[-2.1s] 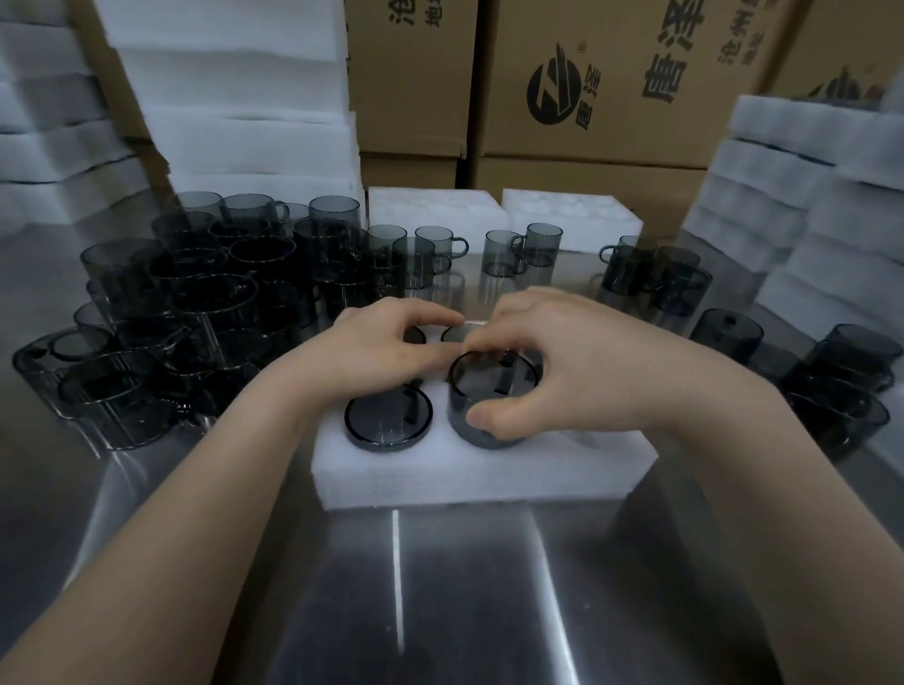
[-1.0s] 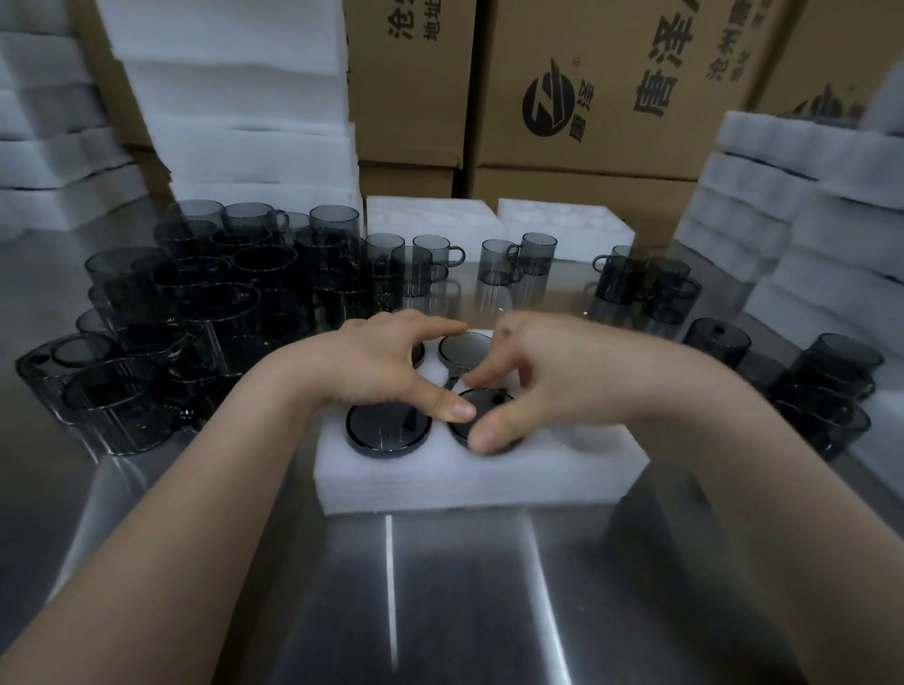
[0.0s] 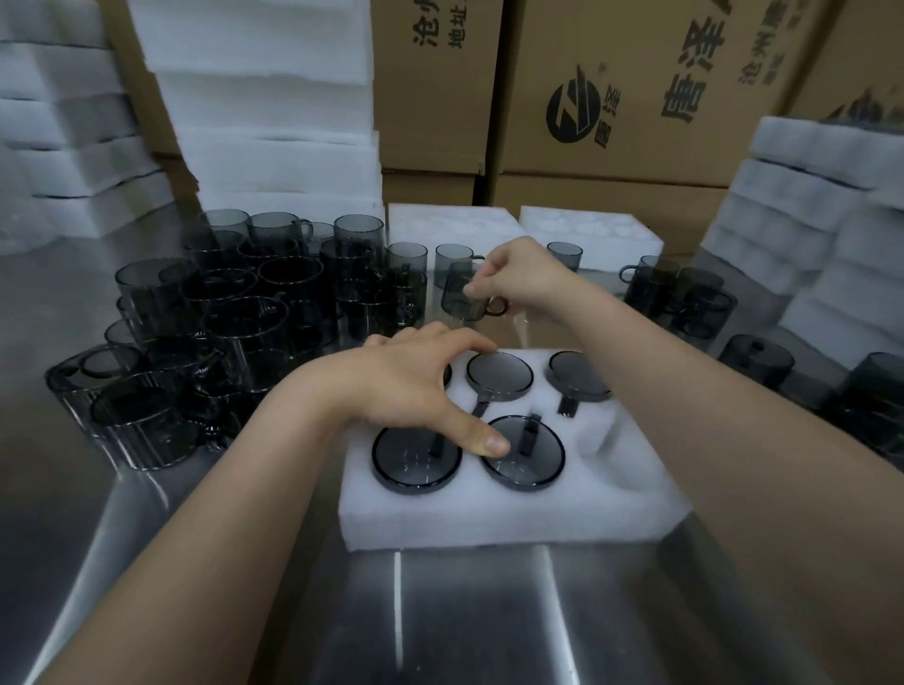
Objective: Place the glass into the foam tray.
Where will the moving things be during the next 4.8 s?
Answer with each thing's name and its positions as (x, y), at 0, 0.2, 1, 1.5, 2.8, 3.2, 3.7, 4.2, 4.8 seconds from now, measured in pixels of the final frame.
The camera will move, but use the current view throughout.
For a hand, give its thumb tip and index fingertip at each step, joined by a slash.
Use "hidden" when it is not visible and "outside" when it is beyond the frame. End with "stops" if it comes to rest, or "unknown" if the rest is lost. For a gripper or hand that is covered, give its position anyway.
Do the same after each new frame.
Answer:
smoky glass mug: (465, 292) (492, 275) (509, 309) (488, 286) (499, 303) (516, 322) (498, 291) (515, 311) (489, 271)
left hand: (510, 446)/(509, 345) (539, 394)/(485, 286) (538, 350)/(520, 261) (507, 334)/(488, 260) (518, 342)/(499, 257) (528, 367)/(520, 284) (516, 327)/(496, 272) (520, 352)/(513, 282) (504, 284)/(487, 263)
right hand: (463, 291)/(476, 290) (489, 266)/(513, 269) (495, 275)/(527, 286) (510, 302)/(491, 262) (519, 278)/(501, 261) (527, 255)/(543, 289) (518, 300)/(488, 260) (519, 277)/(530, 283) (526, 259)/(499, 242)

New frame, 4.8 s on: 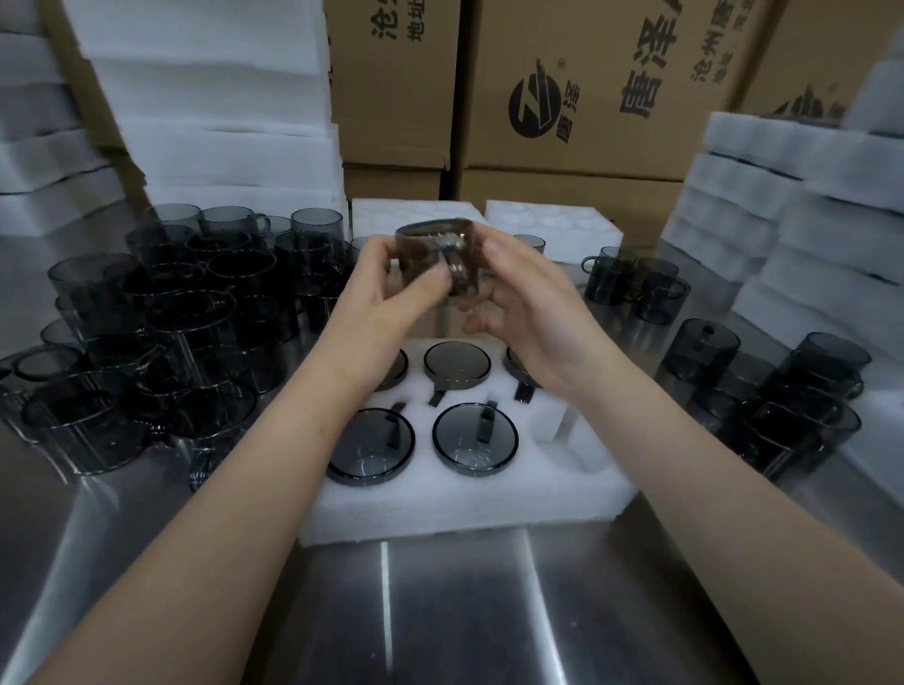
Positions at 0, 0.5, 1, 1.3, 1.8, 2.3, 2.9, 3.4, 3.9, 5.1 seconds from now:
smoky glass mug: (435, 257) (463, 267) (460, 277) (473, 269) (465, 267) (484, 264) (477, 270) (427, 261) (421, 273) (574, 415)
left hand: (455, 271)/(439, 252) (474, 312)/(441, 211) (492, 325)/(466, 218) (491, 328)/(471, 219) (493, 310)/(457, 209) (494, 327)/(465, 236) (495, 323)/(470, 219) (454, 252)/(433, 243) (363, 217)/(429, 247) (434, 277)/(454, 312)
right hand: (477, 247)/(453, 231) (457, 254)/(455, 217) (484, 235)/(448, 219) (498, 233)/(449, 245) (501, 224)/(444, 257) (487, 236)/(444, 249) (493, 240)/(455, 256) (433, 298)/(429, 266) (443, 286)/(425, 269) (559, 452)/(530, 386)

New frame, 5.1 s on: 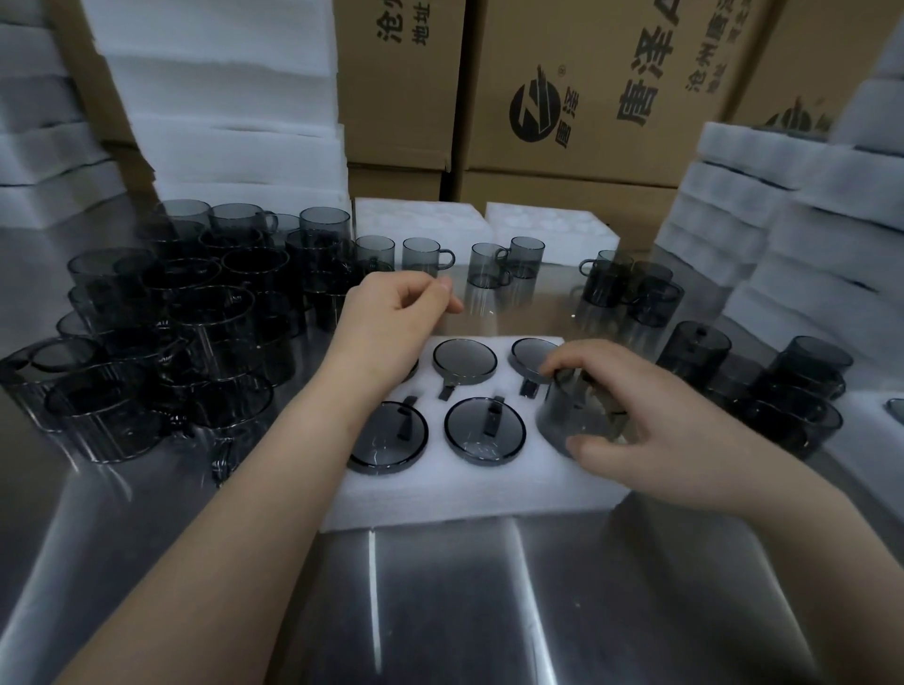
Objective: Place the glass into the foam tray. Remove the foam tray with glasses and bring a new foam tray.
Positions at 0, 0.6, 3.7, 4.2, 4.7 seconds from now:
smoky glass mug: (579, 410) (562, 428) hidden hidden hidden
right hand: (564, 445)/(537, 382) (546, 444)/(508, 363) unknown

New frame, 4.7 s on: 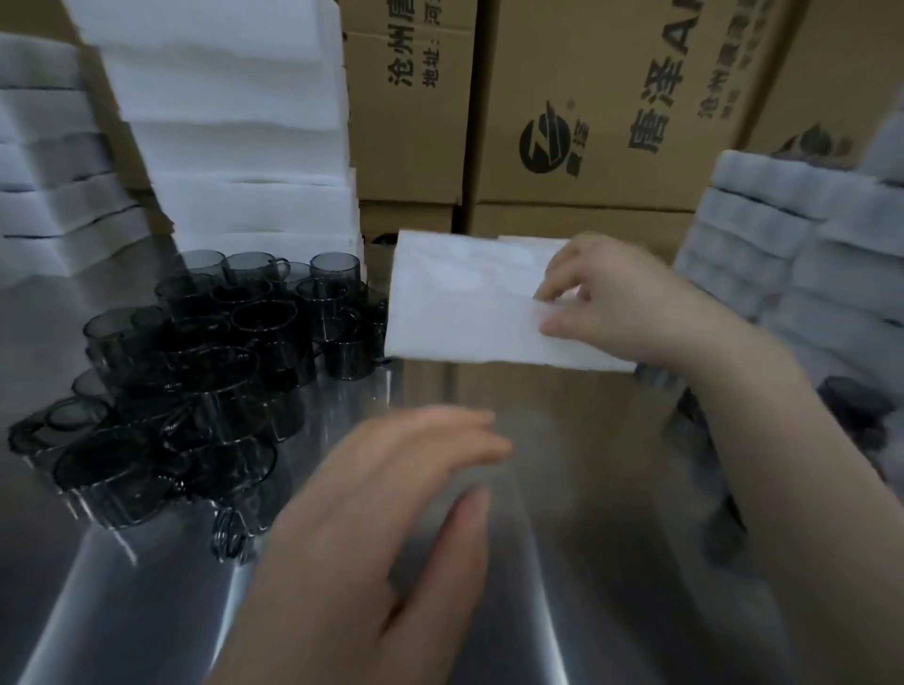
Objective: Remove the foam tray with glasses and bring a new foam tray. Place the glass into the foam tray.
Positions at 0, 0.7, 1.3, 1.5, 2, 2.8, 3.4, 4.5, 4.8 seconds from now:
white foam tray: hidden (496, 495) (499, 505) (503, 525) stops
smoky glass mug: (500, 303) (500, 303) (501, 308) (488, 294) (476, 324) (491, 348) (481, 344) (468, 339) (487, 363)

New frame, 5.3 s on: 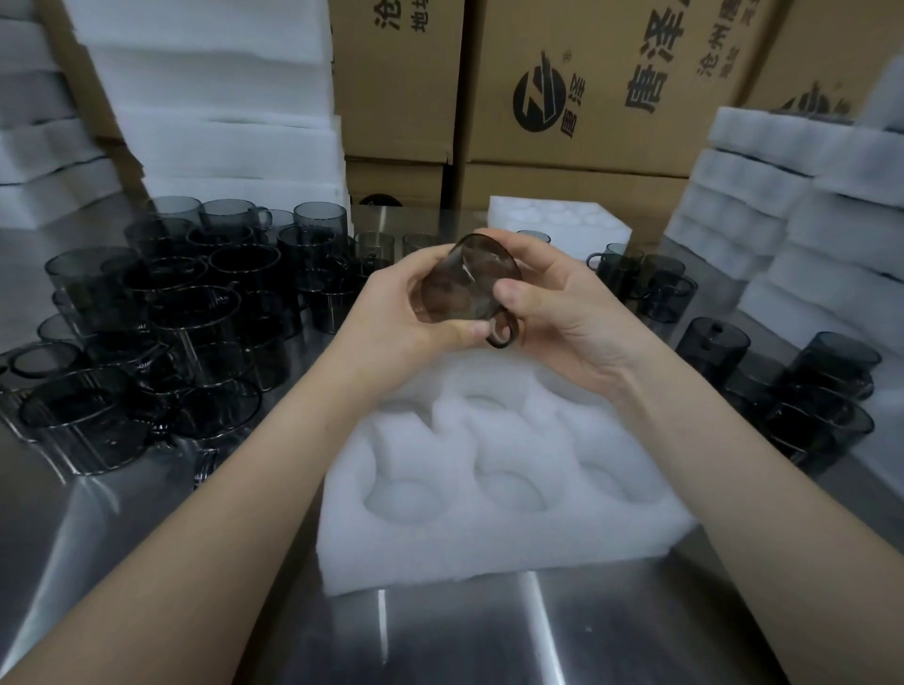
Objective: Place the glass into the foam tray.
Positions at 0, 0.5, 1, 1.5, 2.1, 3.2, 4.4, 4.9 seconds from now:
smoky glass mug: (468, 284) (465, 275) (460, 254) (457, 255) (464, 290) (479, 291) (488, 298) (487, 275)
left hand: (485, 333)/(478, 259) (497, 316)/(465, 261) (491, 288)/(466, 251) (488, 259)/(474, 260) (469, 244)/(457, 217) (489, 346)/(504, 210) (506, 336)/(500, 231) (482, 325)/(467, 203)
right hand: (491, 289)/(471, 243) (529, 230)/(509, 244) (500, 252)/(493, 290) (513, 232)/(497, 279) (442, 326)/(453, 222) (495, 246)/(446, 274) (513, 253)/(484, 248) (514, 248)/(522, 250)

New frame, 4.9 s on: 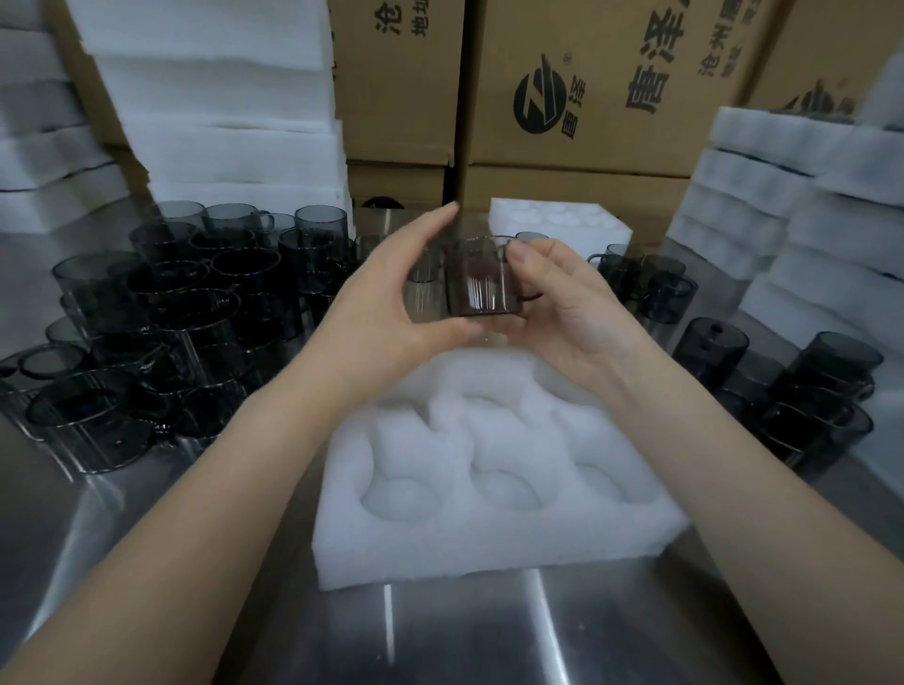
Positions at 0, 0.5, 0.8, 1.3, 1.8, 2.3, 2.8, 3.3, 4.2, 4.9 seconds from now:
smoky glass mug: (482, 277) (402, 353) (406, 363) (397, 375) (412, 386) stops
smoky glass mug: (616, 277) (616, 277) (616, 277) (616, 277) (616, 277) (601, 281) (453, 281) (438, 293) (428, 279) (432, 275)
left hand: (477, 326)/(461, 206) (365, 340)/(387, 337) (360, 339)/(384, 335) (357, 347)/(384, 337) (389, 340)/(399, 340) (391, 342)/(401, 340) (477, 314)/(433, 231) (473, 329)/(443, 284) (471, 323)/(409, 262) (469, 320)/(432, 252)
right hand: (508, 249)/(517, 252) (378, 340)/(391, 295) (383, 356)/(369, 334) (367, 385)/(362, 336) (512, 249)/(492, 238) (601, 276)/(604, 278) (477, 283)/(476, 271) (446, 302)/(439, 264) (442, 305)/(441, 270) (480, 235)/(475, 274)

